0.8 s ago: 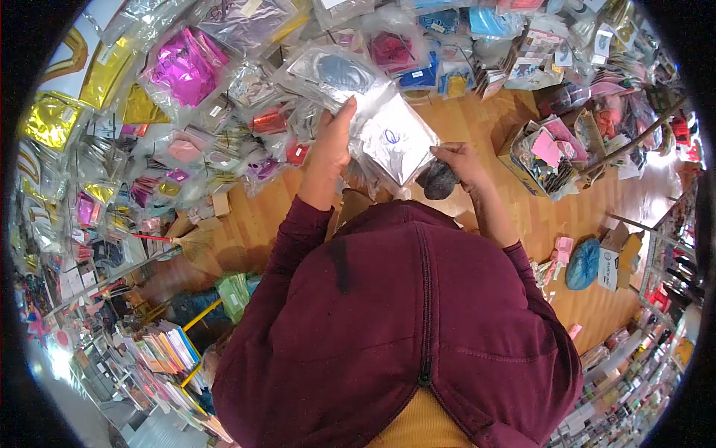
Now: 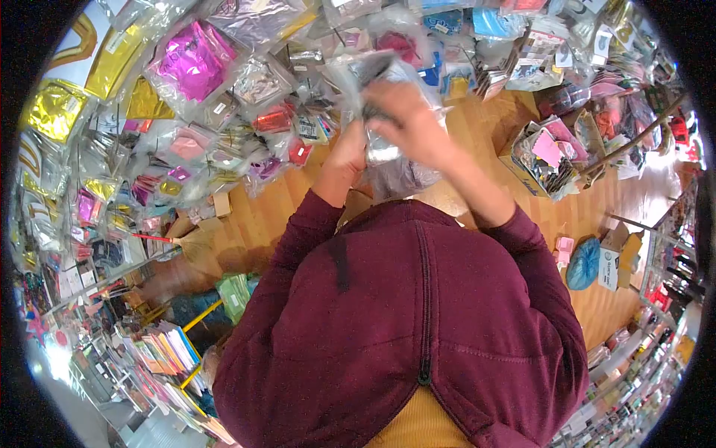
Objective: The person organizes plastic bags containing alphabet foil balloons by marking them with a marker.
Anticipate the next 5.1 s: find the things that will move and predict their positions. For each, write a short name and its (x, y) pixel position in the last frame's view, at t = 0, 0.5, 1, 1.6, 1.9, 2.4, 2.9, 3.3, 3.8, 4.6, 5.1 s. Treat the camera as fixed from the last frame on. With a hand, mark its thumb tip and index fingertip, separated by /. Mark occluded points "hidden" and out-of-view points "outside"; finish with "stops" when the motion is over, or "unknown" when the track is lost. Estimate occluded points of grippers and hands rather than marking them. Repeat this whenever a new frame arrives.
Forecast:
bunch of bagged silver foil balloons: (389, 123) (385, 117) (373, 113) (379, 128) (391, 141) (391, 135) (367, 119) (400, 144) (392, 141) (357, 126) (382, 154)
dark gray cloth: (376, 111) (442, 64) (442, 140) (453, 131) (405, 98) (378, 57) (423, 84) (397, 97) (414, 95) (397, 112) (358, 112)
left hand: (376, 107)/(392, 108) (356, 100)/(376, 92) (337, 101)/(352, 87) (347, 108)/(365, 96) (366, 112)/(386, 102) (377, 116)/(394, 112) (355, 106)/(374, 100) (383, 119)/(400, 116) (376, 129)/(384, 120) (345, 124)/(356, 114) (362, 120)/(378, 111)
right hand: (380, 116)/(378, 86) (436, 74)/(439, 55) (440, 144)/(436, 132) (457, 115)/(447, 100) (404, 96)/(397, 79) (373, 59)/(370, 47) (426, 82)/(419, 65) (397, 86)/(399, 74) (412, 105)/(411, 87) (396, 144)/(396, 132) (361, 125)/(358, 107)

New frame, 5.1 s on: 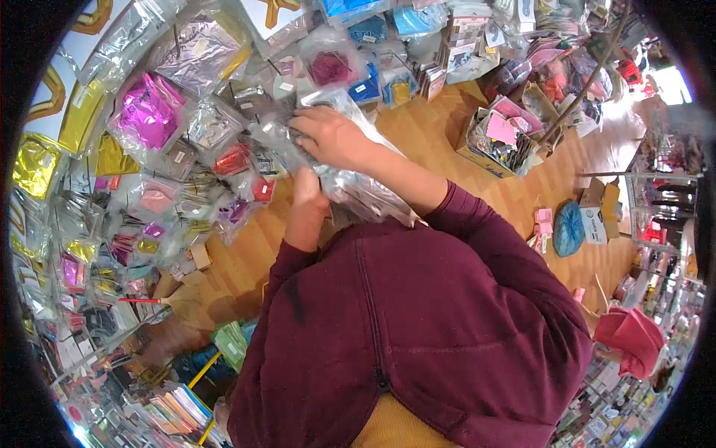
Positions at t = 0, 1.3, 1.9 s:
bunch of bagged silver foil balloons: (330, 166) (307, 174) (307, 175)
dark gray cloth: (298, 129) hidden (325, 156)
left hand: (305, 138)/(319, 126) (263, 174)/(274, 161) (289, 171)/(296, 162)
right hand: (302, 141)/(297, 125) (456, 250)/(459, 249) (323, 181)/(320, 161)

